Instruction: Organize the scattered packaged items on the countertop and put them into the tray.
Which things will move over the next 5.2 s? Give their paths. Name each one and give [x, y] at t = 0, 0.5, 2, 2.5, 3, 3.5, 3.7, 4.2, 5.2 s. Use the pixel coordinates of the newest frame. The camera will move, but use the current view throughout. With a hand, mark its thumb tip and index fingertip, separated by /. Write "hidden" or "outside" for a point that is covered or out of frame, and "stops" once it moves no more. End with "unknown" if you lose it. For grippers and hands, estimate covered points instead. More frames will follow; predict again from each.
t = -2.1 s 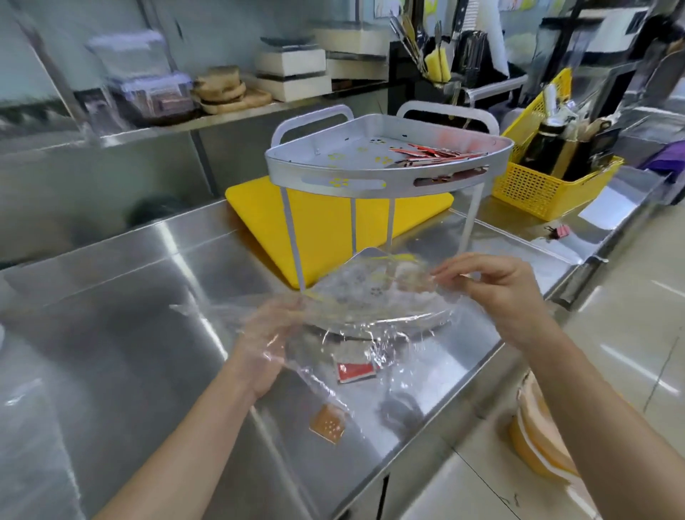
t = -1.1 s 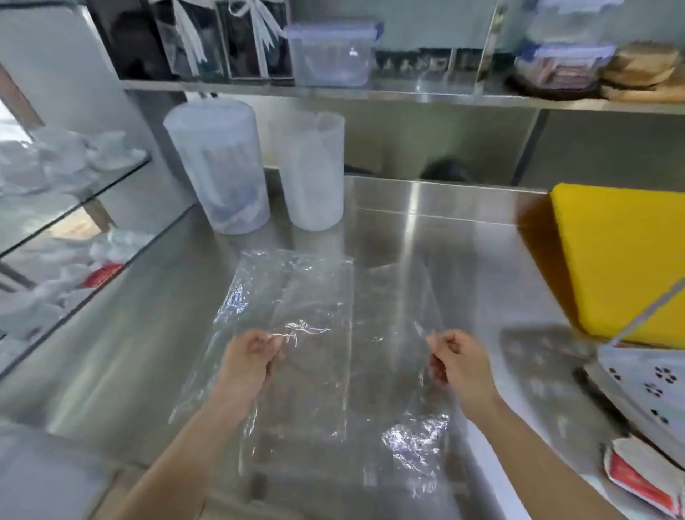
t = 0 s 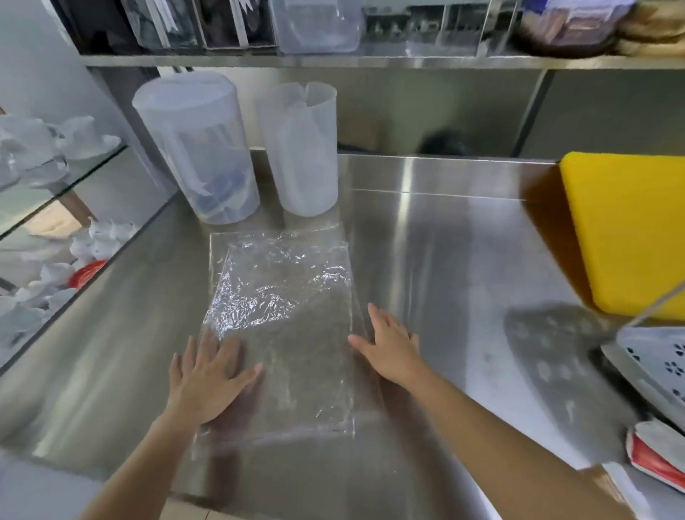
clear plastic bag: [284, 332] [282, 305] stops
brown and white packet: [610, 485] [610, 485] [620, 434] [655, 474] [614, 426] [663, 505] [661, 456] [583, 429] outside
red and black packets: [658, 454] [658, 454] [637, 480] outside [677, 476] outside outside [646, 502] outside
left hand: [259, 362]/[235, 327] [528, 378]/[498, 335] [613, 417]/[628, 419] [666, 481]/[659, 443] [621, 418]/[624, 389] outside [673, 446]/outside [583, 422]/[594, 397] outside
right hand: [353, 332]/[370, 302] [583, 375]/[584, 354] [666, 497]/[682, 482] [680, 478]/outside [683, 484]/[674, 465] [682, 505]/[672, 483] outside [650, 512]/[675, 495] outside

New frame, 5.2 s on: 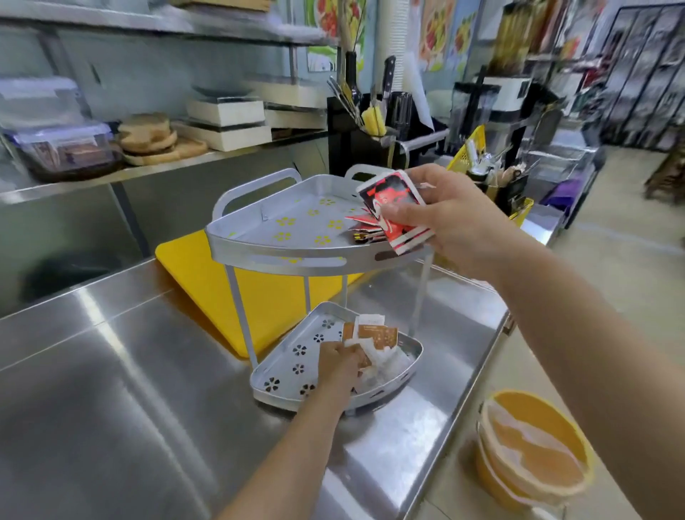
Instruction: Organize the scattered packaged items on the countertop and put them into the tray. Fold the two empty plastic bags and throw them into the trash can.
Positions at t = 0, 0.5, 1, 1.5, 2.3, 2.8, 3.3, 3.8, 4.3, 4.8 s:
clear plastic bag: outside outside outside outside outside [90, 505] [115, 506] [127, 513] [145, 512] [179, 506]
clear plastic bag: outside outside outside outside outside [79, 510] [97, 514] [125, 515] [143, 515] [177, 508]
brown and white packet: [360, 355] [363, 349] [343, 380] stops
red and black packets: [396, 211] [357, 226] stops
left hand: [360, 351]/[357, 346] [376, 349]/[355, 326] [246, 388]/[230, 366] outside outside unknown
right hand: [377, 211]/[383, 186] [336, 183]/[357, 165] [104, 214]/[127, 186] outside outside outside outside outside/[180, 514] [174, 498]/[190, 502] [212, 474]/[216, 476]

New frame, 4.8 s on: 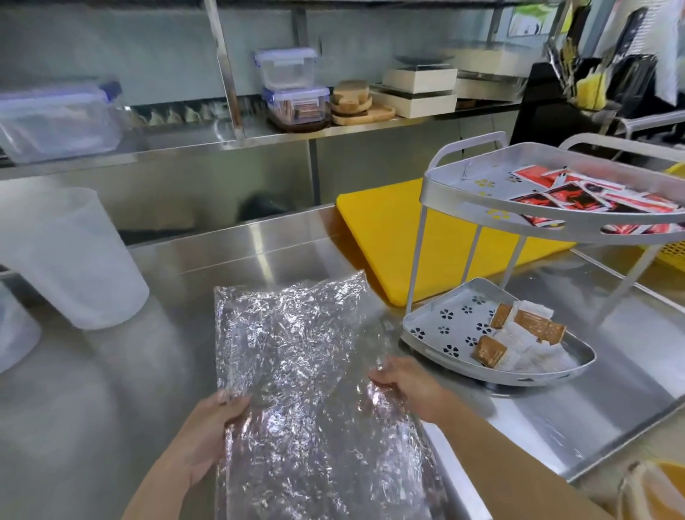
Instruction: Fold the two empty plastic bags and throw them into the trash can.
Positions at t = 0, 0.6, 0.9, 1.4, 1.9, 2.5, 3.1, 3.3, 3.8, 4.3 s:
clear plastic bag: [310, 402] [331, 447] [357, 442] [344, 318] [330, 345] [325, 375] [352, 456] [391, 500] [345, 506] [410, 500]
clear plastic bag: [310, 402] [331, 447] [357, 442] [344, 318] [330, 346] [325, 375] [352, 457] [391, 502] [345, 508] [412, 505]
left hand: [255, 402]/[261, 402] [243, 402]/[245, 409] [257, 390]/[275, 396] [257, 316]/[211, 305] [293, 368]/[296, 342] [296, 361]/[287, 339] [273, 401]/[283, 405] [286, 376]/[286, 367] [319, 393]/[307, 411] [362, 387]/[352, 371]
right hand: [368, 378]/[370, 380] [414, 389]/[401, 389] [379, 360]/[361, 341] [372, 300]/[390, 312] [376, 328]/[370, 313] [374, 354]/[362, 340] [417, 362]/[405, 373] [430, 377]/[411, 401] [371, 381]/[375, 322] [412, 407]/[390, 387]

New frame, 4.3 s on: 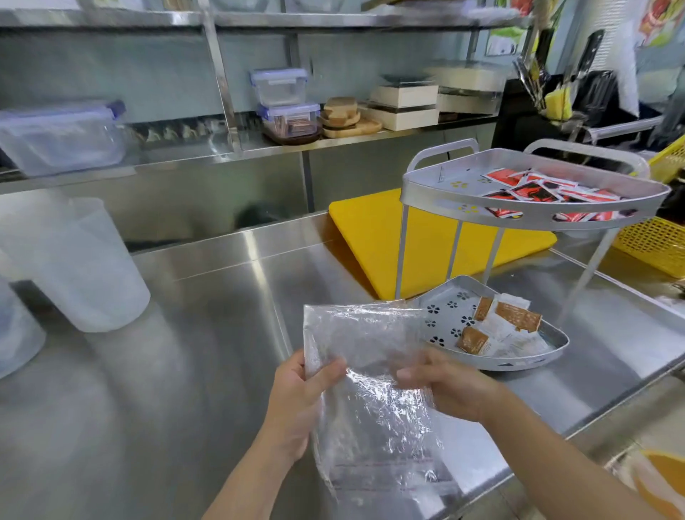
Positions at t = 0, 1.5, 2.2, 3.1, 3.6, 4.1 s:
clear plastic bag: [375, 397] [368, 405] [499, 404] outside outside outside
clear plastic bag: [375, 397] [368, 405] [499, 404] outside outside outside
left hand: [350, 362]/[342, 351] [357, 416]/[342, 391] [482, 421]/[453, 399] outside outside/[647, 517] outside
right hand: [394, 377]/[375, 363] [425, 356]/[385, 367] [531, 423]/[530, 391] outside outside outside

